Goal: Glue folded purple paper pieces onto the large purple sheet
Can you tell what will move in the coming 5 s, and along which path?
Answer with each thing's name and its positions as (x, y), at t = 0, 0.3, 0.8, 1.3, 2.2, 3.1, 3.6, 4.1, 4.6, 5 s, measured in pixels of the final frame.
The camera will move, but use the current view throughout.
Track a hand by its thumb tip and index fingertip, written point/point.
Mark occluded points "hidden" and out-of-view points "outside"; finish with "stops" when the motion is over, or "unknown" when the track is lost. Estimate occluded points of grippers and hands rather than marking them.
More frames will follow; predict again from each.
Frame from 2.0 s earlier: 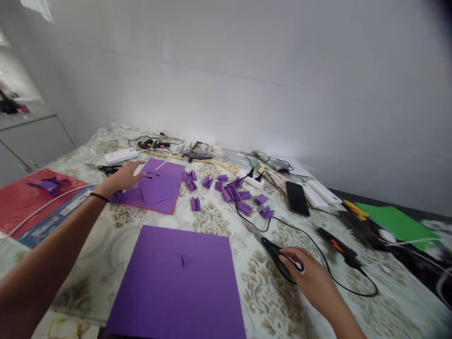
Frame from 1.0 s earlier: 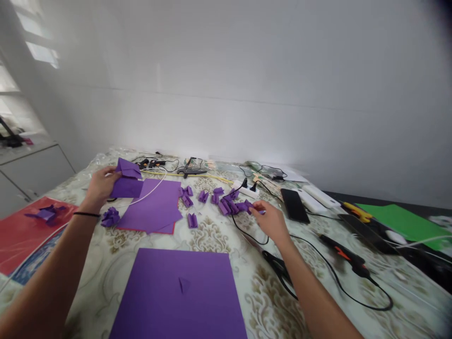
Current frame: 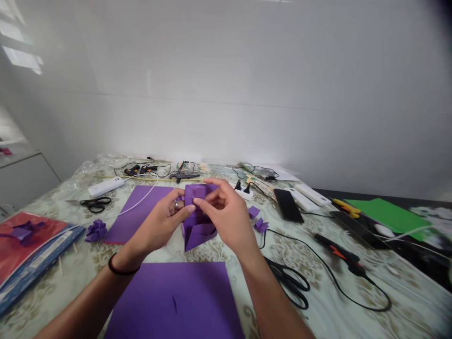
large folded purple paper box: (200, 220) (199, 223) (201, 234) (201, 219) (203, 226) (198, 222) (197, 225) (185, 212) (179, 212) (178, 206)
small folded purple paper piece: (194, 196) (193, 197) (192, 203) (183, 200) (189, 206) (184, 206) (183, 207) (173, 201) (168, 197) (164, 195)
left hand: (197, 205)/(196, 200) (194, 205)/(194, 202) (199, 214)/(193, 212) (189, 206)/(192, 198) (195, 217)/(195, 195) (192, 211)/(189, 184) (191, 212)/(190, 188) (183, 206)/(179, 199) (178, 200)/(173, 193) (175, 195)/(172, 189)
right hand: (194, 199)/(200, 183) (196, 198)/(198, 189) (196, 203)/(199, 200) (219, 188)/(221, 175) (200, 204)/(203, 185) (198, 205)/(200, 188) (200, 205)/(199, 188) (237, 183)/(234, 182) (214, 211)/(217, 209) (211, 210)/(214, 209)

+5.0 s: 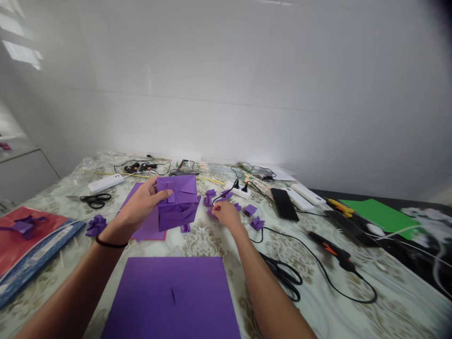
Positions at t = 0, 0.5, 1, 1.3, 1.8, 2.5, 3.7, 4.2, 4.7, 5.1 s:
large folded purple paper box: (178, 202) (174, 196) (183, 209) (185, 210) (185, 210) (185, 211) (179, 200) (183, 197) (185, 203) (172, 196)
small folded purple paper piece: (165, 190) (164, 190) (175, 196) (175, 196) (174, 197) (172, 199) (169, 196) (168, 198) (169, 195) (157, 185)
small folded purple paper piece: (211, 211) (208, 192) (192, 199) (188, 200) (191, 199) (191, 197) (190, 190) (185, 196) (205, 192) (214, 187)
left hand: (175, 190)/(172, 185) (174, 189)/(171, 185) (183, 195)/(181, 188) (184, 195)/(181, 190) unknown
right hand: (210, 207)/(212, 206) (209, 190)/(211, 191) (195, 195)/(199, 189) (191, 197)/(196, 196) (194, 192)/(196, 196) (190, 194)/(192, 197) (198, 190)/(196, 189) (193, 194)/(188, 193) (211, 188)/(214, 190) (218, 183)/(223, 187)

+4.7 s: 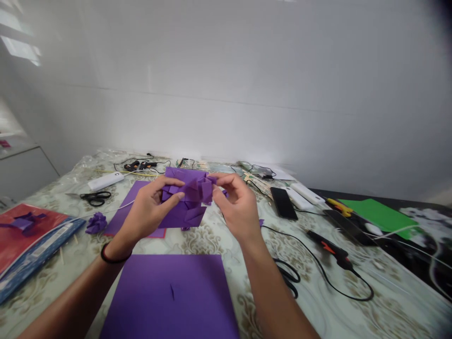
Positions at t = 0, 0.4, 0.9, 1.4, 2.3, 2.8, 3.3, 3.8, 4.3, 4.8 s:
large folded purple paper box: (184, 201) (172, 194) (155, 211) stops
small folded purple paper piece: (169, 193) (157, 183) (168, 195) stops
small folded purple paper piece: (204, 189) (213, 185) (200, 189) (188, 198) (194, 270) (189, 261) (190, 257) (188, 253) (189, 254) (191, 254)
black and orange hot glue gun: (330, 248) (330, 248) (330, 248) (330, 248) (330, 248) (323, 243) (315, 237) (306, 231) (224, 243) (228, 258)
left hand: (182, 193)/(183, 186) (166, 185)/(162, 182) (168, 181)/(164, 181) (186, 206)/(182, 188) (194, 274)/(196, 276) (189, 270)/(193, 262) (186, 264)/(192, 261) (184, 262)/(182, 256) (177, 265)/(179, 264) (185, 270)/(183, 262)
right hand: (210, 186)/(214, 188) (218, 182)/(222, 185) (209, 192)/(212, 194) (201, 209)/(201, 214) (197, 272)/(195, 271) unknown

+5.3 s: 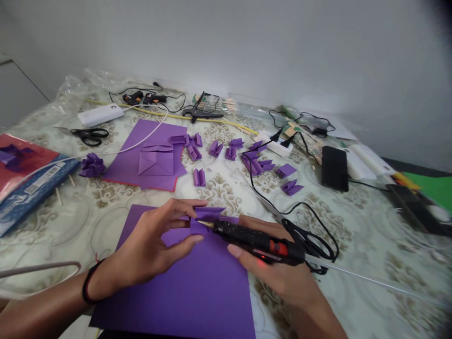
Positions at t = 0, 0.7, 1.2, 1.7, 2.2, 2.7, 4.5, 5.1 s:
small folded purple paper piece: (206, 218) (205, 218) (203, 217) (201, 214) (200, 213) (199, 211) (192, 211) (200, 218)
black and orange hot glue gun: (260, 242) (256, 242) (260, 240) (267, 239) (269, 238) (268, 239) (332, 224) (338, 229)
left hand: (198, 239)/(197, 222) (200, 240)/(197, 221) (198, 237)/(194, 220) (197, 233)/(190, 218) (195, 230)/(187, 217) (193, 229)/(188, 217) (187, 218)/(177, 213) (193, 225)/(182, 209)
right hand: (228, 239)/(234, 253) (224, 239)/(229, 253) (229, 238)/(234, 246) (235, 238)/(238, 230) (237, 233)/(246, 244) (234, 232)/(259, 252) (341, 224)/(356, 244) (200, 227)/(202, 211)

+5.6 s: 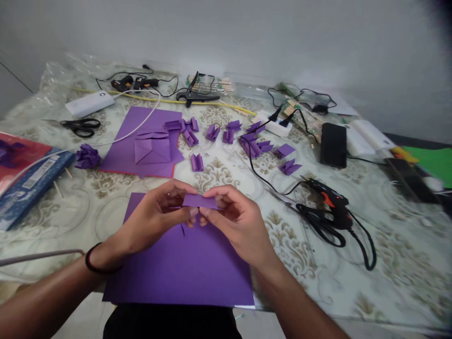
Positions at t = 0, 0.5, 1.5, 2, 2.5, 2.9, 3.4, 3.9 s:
left hand: (199, 210)/(198, 196) (197, 211)/(193, 188) (197, 210)/(200, 196) (198, 208)/(196, 197) (190, 211)/(198, 192) (192, 206)/(193, 206) (197, 209)/(201, 206) (194, 204)/(188, 199)
right hand: (200, 207)/(204, 198) (199, 206)/(205, 190) (203, 200)/(203, 192) (211, 203)/(210, 187) (208, 205)/(205, 203) (210, 199)/(208, 204) (204, 204)/(202, 208) (206, 204)/(205, 189)

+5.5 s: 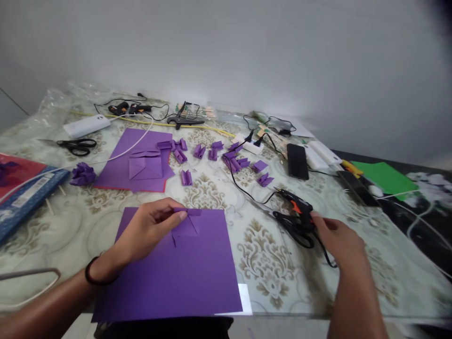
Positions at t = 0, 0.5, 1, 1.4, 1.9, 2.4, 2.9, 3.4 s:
black and orange hot glue gun: hidden hidden (281, 218) (231, 222) (222, 227) (225, 229) (227, 227) (230, 226)
left hand: (186, 213)/(185, 220) (182, 211)/(180, 224) (179, 210)/(171, 228) (179, 205)/(179, 225) (180, 206)/(181, 225) (181, 206)/(186, 221) (179, 206)/(183, 222) (177, 204)/(182, 218)

